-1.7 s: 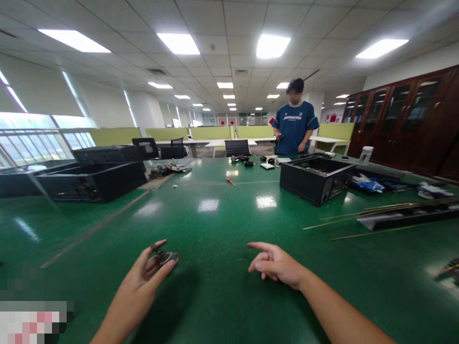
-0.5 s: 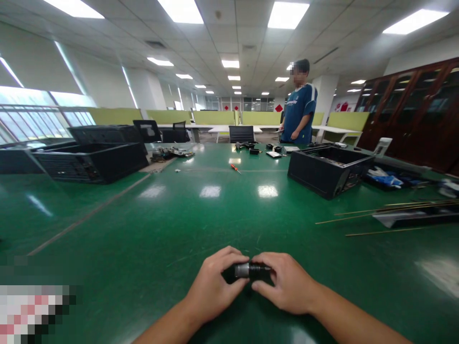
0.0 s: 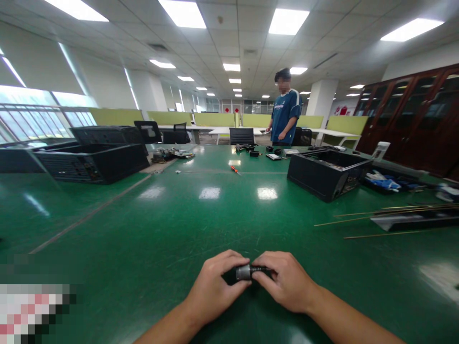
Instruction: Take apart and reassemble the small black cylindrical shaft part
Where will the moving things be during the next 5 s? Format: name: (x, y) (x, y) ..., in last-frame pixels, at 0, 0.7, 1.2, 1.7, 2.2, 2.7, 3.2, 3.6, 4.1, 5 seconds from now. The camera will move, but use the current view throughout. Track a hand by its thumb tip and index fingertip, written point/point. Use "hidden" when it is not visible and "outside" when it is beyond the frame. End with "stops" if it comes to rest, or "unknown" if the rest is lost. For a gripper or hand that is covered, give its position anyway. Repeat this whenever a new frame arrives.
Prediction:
black shaft with round metal head: (247, 272) (247, 273) (245, 271) (244, 270) (243, 268) (242, 265) (238, 257) (191, 229) (135, 265) (135, 265)
small black coil spring: (262, 270) (262, 270) (262, 268) (262, 266) (262, 264) (265, 261) (269, 256) (274, 245) (274, 239) hidden
left hand: (248, 281)/(252, 267) (246, 280)/(251, 266) (245, 278)/(250, 264) (244, 276)/(249, 263) (243, 275)/(247, 261) (241, 272)/(246, 259) (237, 264)/(240, 253) (200, 231)/(198, 221) (147, 257)/(136, 234) unknown
right hand: (255, 276)/(250, 274) (257, 276)/(253, 274) (258, 274)/(256, 272) (260, 274)/(257, 269) (262, 270)/(259, 266) (263, 267)/(260, 264) (266, 263)/(264, 258) (270, 250)/(269, 248) (268, 248)/(266, 244) (278, 245)/(267, 234)

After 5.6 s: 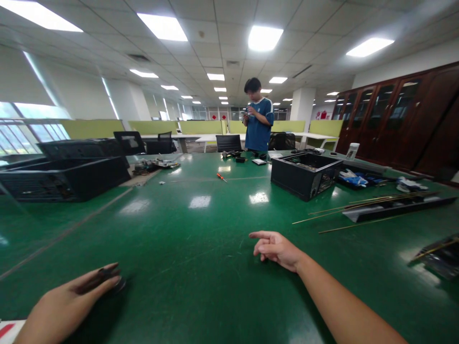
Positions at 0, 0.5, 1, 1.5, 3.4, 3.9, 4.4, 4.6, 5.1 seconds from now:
black shaft with round metal head: (121, 272) (127, 264) (226, 272) (228, 272) (115, 275) (115, 275) (152, 262) (163, 258) (223, 265)
small black coil spring: hidden (123, 260) (235, 268) (243, 269) hidden hidden hidden (160, 254) (231, 262)
right hand: (257, 251)/(249, 237) (256, 246)/(252, 227) (261, 261)/(253, 251) (244, 274)/(236, 272) (251, 262)/(246, 250) (250, 263)/(245, 251) (251, 263)/(246, 242) (251, 261)/(249, 235) (241, 283)/(236, 252)

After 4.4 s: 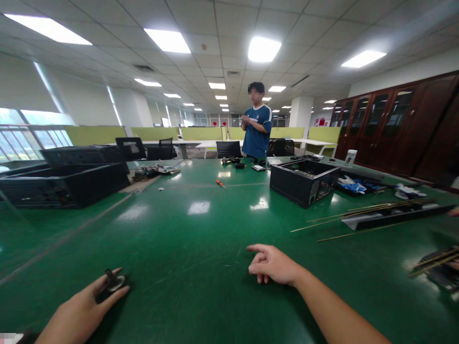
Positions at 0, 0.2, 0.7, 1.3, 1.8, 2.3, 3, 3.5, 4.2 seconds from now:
black shaft with round metal head: (148, 272) (161, 268) (220, 275) (227, 283) (226, 283) (224, 282) (222, 279) (221, 277) (219, 276)
small black coil spring: hidden (157, 264) (229, 272) (242, 280) (243, 279) (243, 278) (245, 275) (247, 272) (250, 270)
right hand: (249, 273)/(245, 251) (250, 272)/(248, 243) (239, 295)/(234, 261) (237, 289)/(233, 287) (239, 287)/(235, 284) (241, 285)/(238, 283) (244, 282)/(240, 280) (243, 275)/(242, 279) (248, 276)/(246, 275)

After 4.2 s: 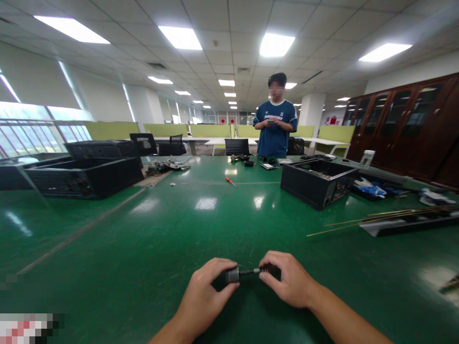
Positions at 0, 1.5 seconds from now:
black shaft with round metal head: (236, 274) (116, 304)
small black coil spring: (265, 269) (251, 279)
left hand: (233, 283)/(237, 269) (216, 286)/(223, 263)
right hand: (263, 276)/(261, 275) (251, 282)/(246, 286)

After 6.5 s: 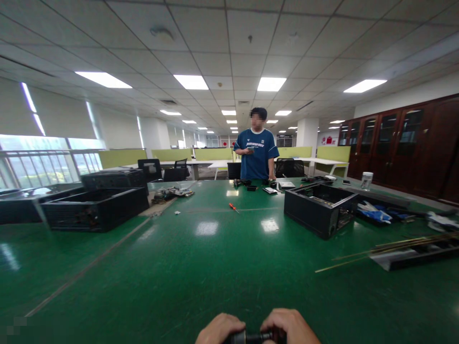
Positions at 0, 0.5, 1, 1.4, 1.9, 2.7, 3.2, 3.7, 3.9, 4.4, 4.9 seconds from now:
black shaft with round metal head: hidden hidden hidden (215, 307) (173, 308) outside outside outside outside outside (131, 339)
small black coil spring: (268, 335) (273, 330) (276, 326) (277, 326) (277, 326) (216, 319) (168, 313) (137, 317) (126, 319) (129, 325) (130, 330)
right hand: outside/(261, 340) (269, 343)/(264, 337) (275, 339)/(268, 331) (275, 339)/(269, 331) (275, 340)/(269, 332) outside outside/(267, 337) outside/(267, 340) stops

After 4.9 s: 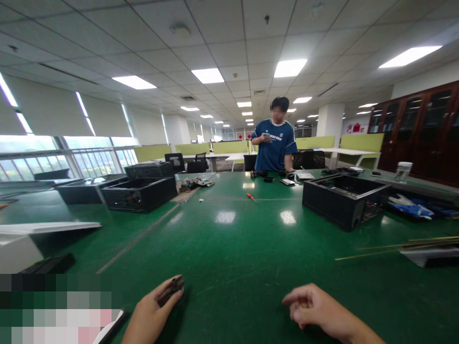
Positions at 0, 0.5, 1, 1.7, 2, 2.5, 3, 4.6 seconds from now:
black shaft with round metal head: (176, 287) (201, 282) (265, 311) (267, 311) (268, 313) (266, 310) (247, 289) (178, 297)
small black coil spring: (174, 282) (202, 275) (275, 310) (281, 310) (285, 312) (290, 310) (297, 298) hidden
left hand: (183, 290)/(184, 278) (209, 286)/(212, 275) (260, 329)/(269, 307) (265, 324)/(273, 304) (264, 324)/(272, 305) (264, 326)/(271, 306) (247, 299)/(251, 277) unknown
right hand: (294, 320)/(284, 306) (291, 312)/(282, 294) (289, 325)/(276, 294) (284, 321)/(277, 314) (288, 325)/(278, 314) (284, 319)/(281, 318) (295, 306)/(291, 305) (298, 296)/(289, 287)

